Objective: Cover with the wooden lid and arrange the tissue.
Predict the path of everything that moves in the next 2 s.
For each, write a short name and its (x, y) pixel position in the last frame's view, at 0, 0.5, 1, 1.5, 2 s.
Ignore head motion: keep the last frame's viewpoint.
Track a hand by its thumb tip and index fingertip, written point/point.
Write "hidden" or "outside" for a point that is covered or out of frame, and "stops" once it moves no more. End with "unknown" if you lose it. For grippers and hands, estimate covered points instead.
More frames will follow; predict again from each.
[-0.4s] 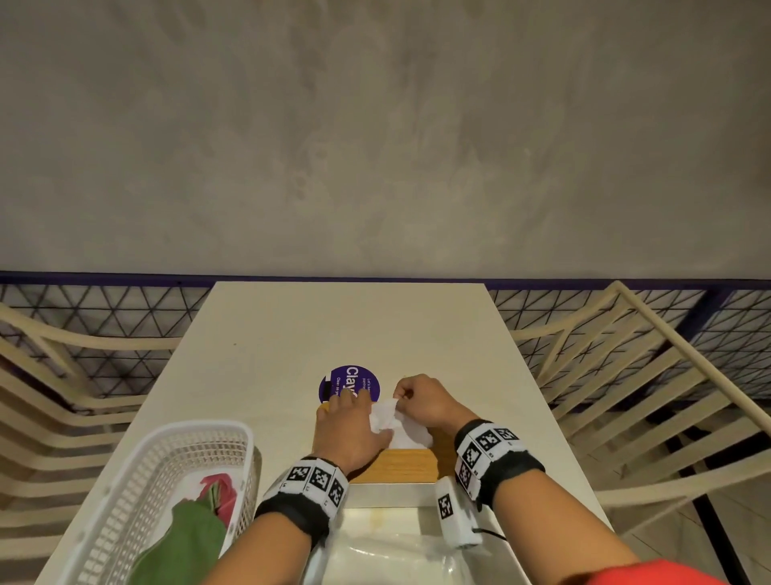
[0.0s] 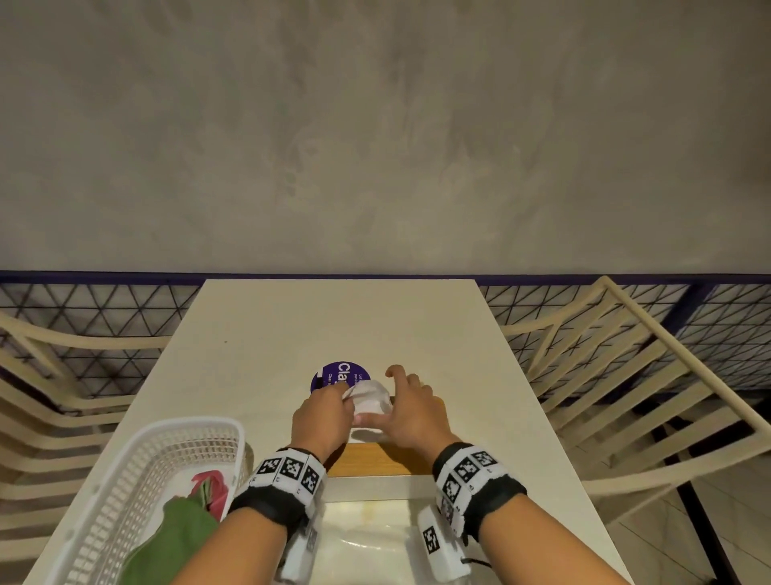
left hand: (345, 395)/(349, 391) (334, 414)/(341, 414) (326, 392)/(339, 400) (322, 389)/(328, 413) (321, 395)/(327, 399)
right hand: (356, 417)/(386, 375) (427, 421)/(417, 407) (433, 406)/(426, 408) (430, 376)/(431, 402) (426, 398)/(435, 407)

